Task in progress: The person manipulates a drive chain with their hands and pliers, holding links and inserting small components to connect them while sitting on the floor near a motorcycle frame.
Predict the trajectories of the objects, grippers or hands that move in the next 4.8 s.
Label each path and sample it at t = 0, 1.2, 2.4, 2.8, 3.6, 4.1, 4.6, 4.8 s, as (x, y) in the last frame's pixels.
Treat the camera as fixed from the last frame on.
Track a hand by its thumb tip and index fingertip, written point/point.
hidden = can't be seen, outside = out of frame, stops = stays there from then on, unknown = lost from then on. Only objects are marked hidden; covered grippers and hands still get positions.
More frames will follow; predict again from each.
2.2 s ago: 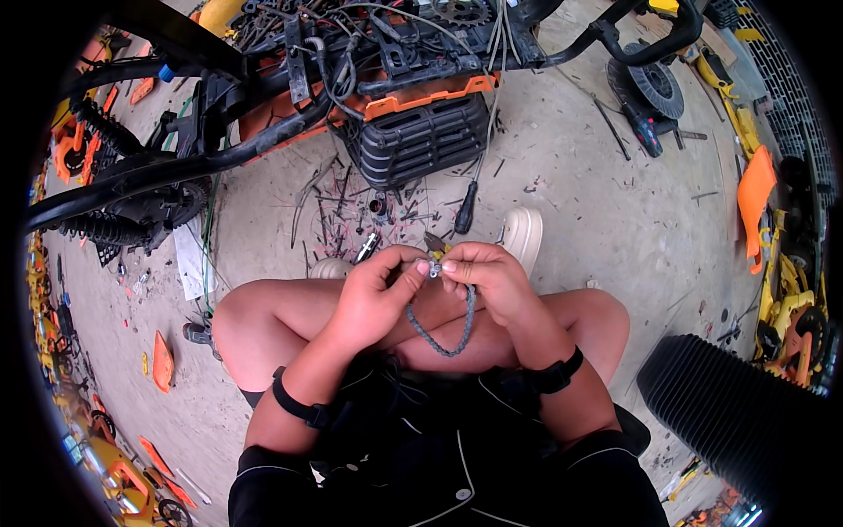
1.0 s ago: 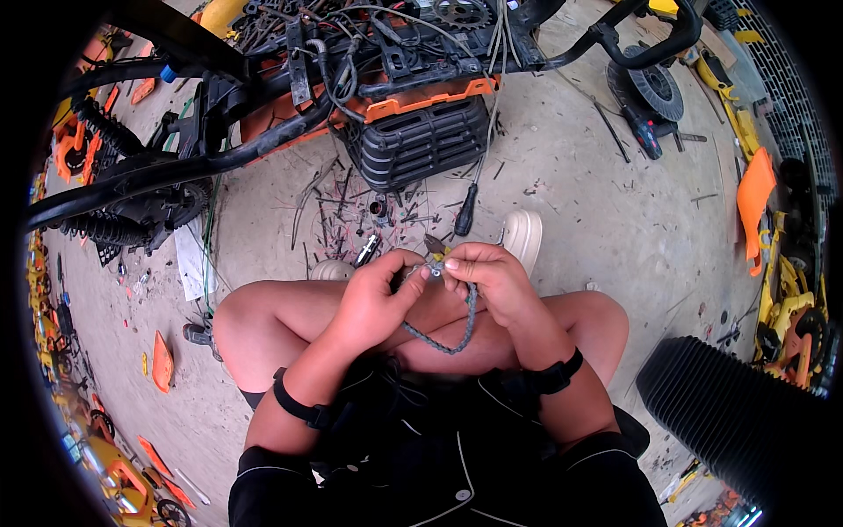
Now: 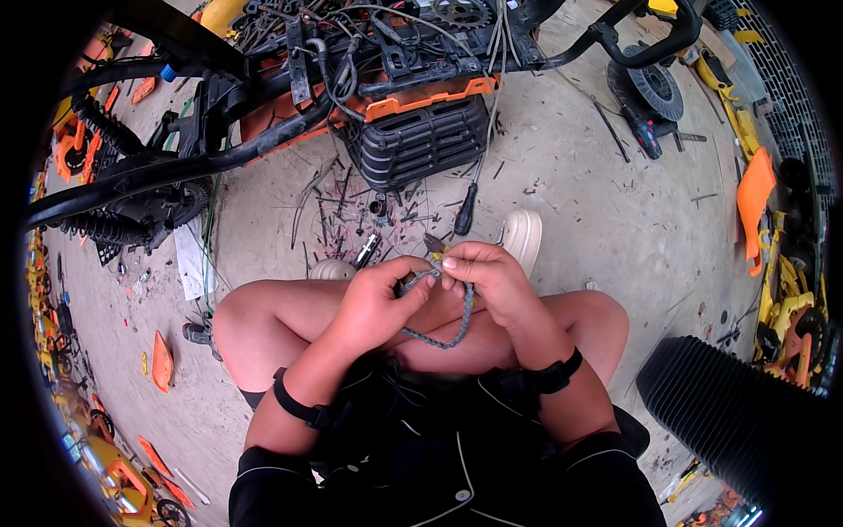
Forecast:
metal drive chain: (448, 345) (445, 314) (445, 315) (454, 316) (435, 290) (446, 289) (477, 270) (483, 260)
left hand: (429, 284)/(429, 268) (421, 268)/(418, 260) (411, 261)/(412, 257) (419, 271)/(419, 270) (379, 238)/(383, 234) (401, 250)/(402, 243) (417, 268)/(421, 263) (417, 272)/(421, 267)
right hand: (447, 259)/(440, 267) (438, 258)/(431, 257) (487, 224)/(486, 228) (487, 232)/(487, 235) (472, 248)/(474, 242) (484, 235)/(485, 230) (528, 213)/(530, 206) (543, 208)/(543, 200)

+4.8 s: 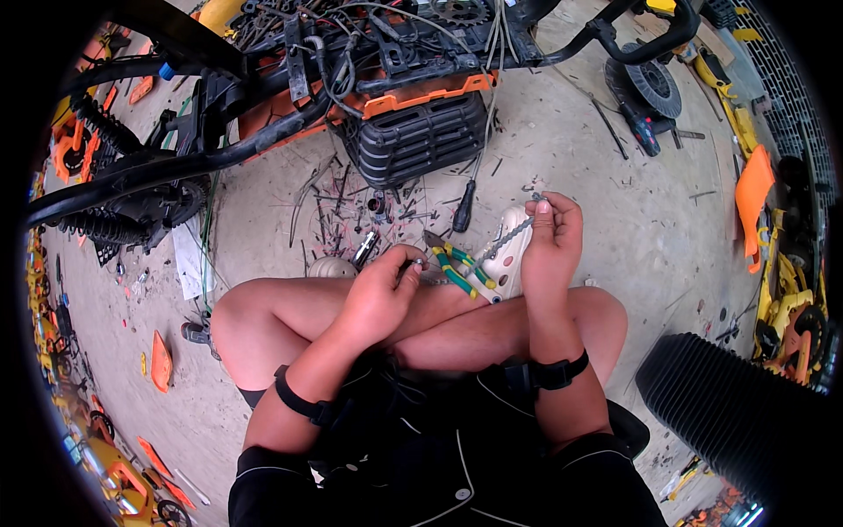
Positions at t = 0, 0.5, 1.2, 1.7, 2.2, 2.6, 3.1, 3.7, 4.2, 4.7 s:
metal drive chain: (482, 257) (459, 273) (422, 266) (395, 252) (371, 241) (342, 254) (309, 292) (361, 243) stops
left hand: (416, 269)/(420, 264) (397, 253)/(399, 248) (354, 226)/(362, 219) (311, 213)/(319, 200) (259, 212)/(266, 194) (233, 255)/(240, 223) (165, 299)/(160, 268) (287, 226)/(300, 206) (302, 229)/(316, 211) (305, 227)/(319, 211)
right hand: (542, 204)/(542, 196) (507, 212)/(505, 202) (483, 232)/(482, 222) (477, 252)/(474, 241) (467, 265)/(462, 255) (459, 271)/(452, 262) (420, 285)/(420, 274) (447, 279)/(448, 276) stops

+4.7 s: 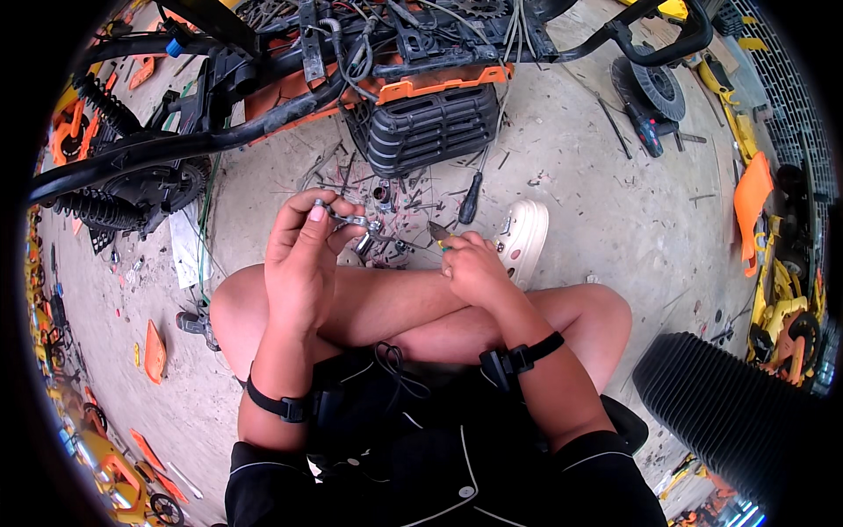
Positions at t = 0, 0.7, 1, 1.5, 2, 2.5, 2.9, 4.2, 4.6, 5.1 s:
metal drive chain: (373, 232) (374, 230) (375, 231) (374, 231) (375, 231) (375, 229) (377, 229) (430, 265) (431, 242) (422, 260)
right hand: (451, 270)/(450, 271) (447, 257)/(444, 257) (454, 277)/(450, 269) (452, 272)/(449, 274) (443, 268)/(441, 269) (452, 229)/(451, 229) (447, 228)/(454, 229) (474, 212)/(464, 189) (529, 201)/(553, 195) (516, 196)/(528, 181)

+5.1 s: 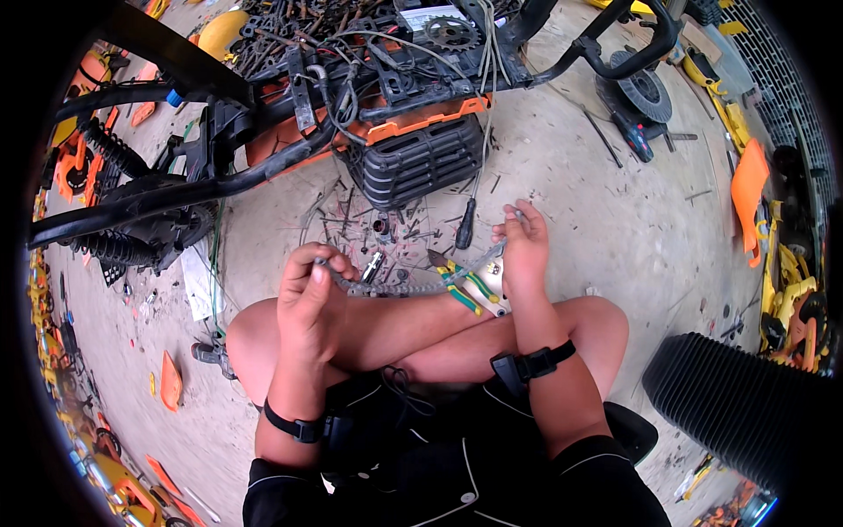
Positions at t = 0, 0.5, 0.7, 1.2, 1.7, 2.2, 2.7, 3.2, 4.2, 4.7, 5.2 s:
metal drive chain: (419, 289) (425, 268) (426, 267) (434, 278) (434, 283) (428, 284) (429, 280) (432, 282) (413, 292) (399, 276) (377, 321)
left hand: (324, 272)/(329, 252) (386, 271)/(389, 260) (392, 270)/(394, 260) (397, 272)/(399, 264) (402, 275)/(402, 268) (424, 279)/(415, 264) (426, 272)/(419, 262) (421, 270)/(420, 267) (381, 252)/(362, 214) (358, 261)/(305, 208) (306, 343)/(272, 317)
right hand: (507, 219)/(518, 203) (456, 243)/(470, 210) (449, 244)/(455, 220) (456, 241)/(457, 219) (463, 240)/(463, 221) (449, 255)/(446, 236) (441, 266)/(437, 246) (441, 265)/(434, 248) (459, 246)/(450, 242) (437, 268)/(432, 261) (421, 295)/(419, 275)

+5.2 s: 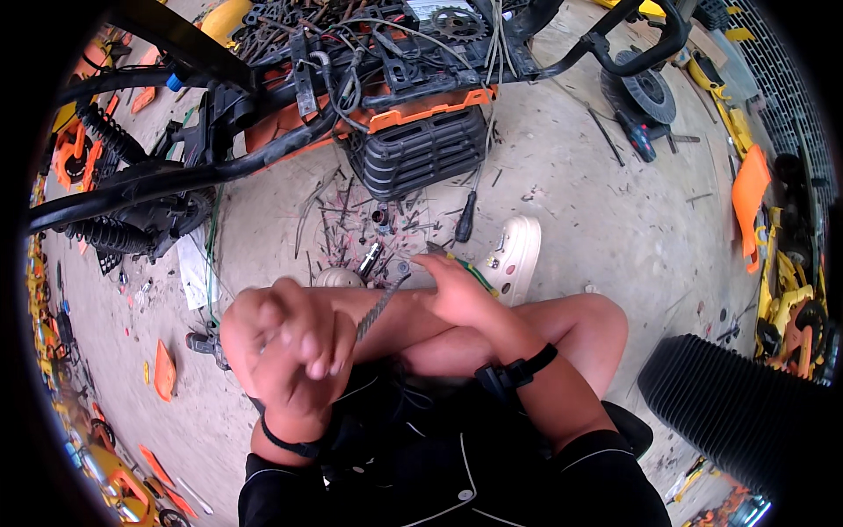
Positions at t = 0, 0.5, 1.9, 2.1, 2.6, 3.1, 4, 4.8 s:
metal drive chain: (373, 314) (336, 265) (421, 251) (419, 251) (416, 273) (424, 272) (425, 271) (416, 264)
left hand: (299, 335)/(265, 307) (189, 251)/(181, 249) (398, 274)/(396, 233) (404, 275)/(399, 239) (417, 283)/(417, 258) (411, 277)/(410, 255) (418, 281)/(417, 265) (412, 270)/(411, 261)
right hand: (418, 288)/(416, 268) (422, 272)/(427, 260) (437, 266)/(430, 250) (438, 268)/(436, 250) (430, 274)/(427, 260) (428, 270)/(429, 256) (428, 276)/(428, 264) (430, 274)/(415, 247)

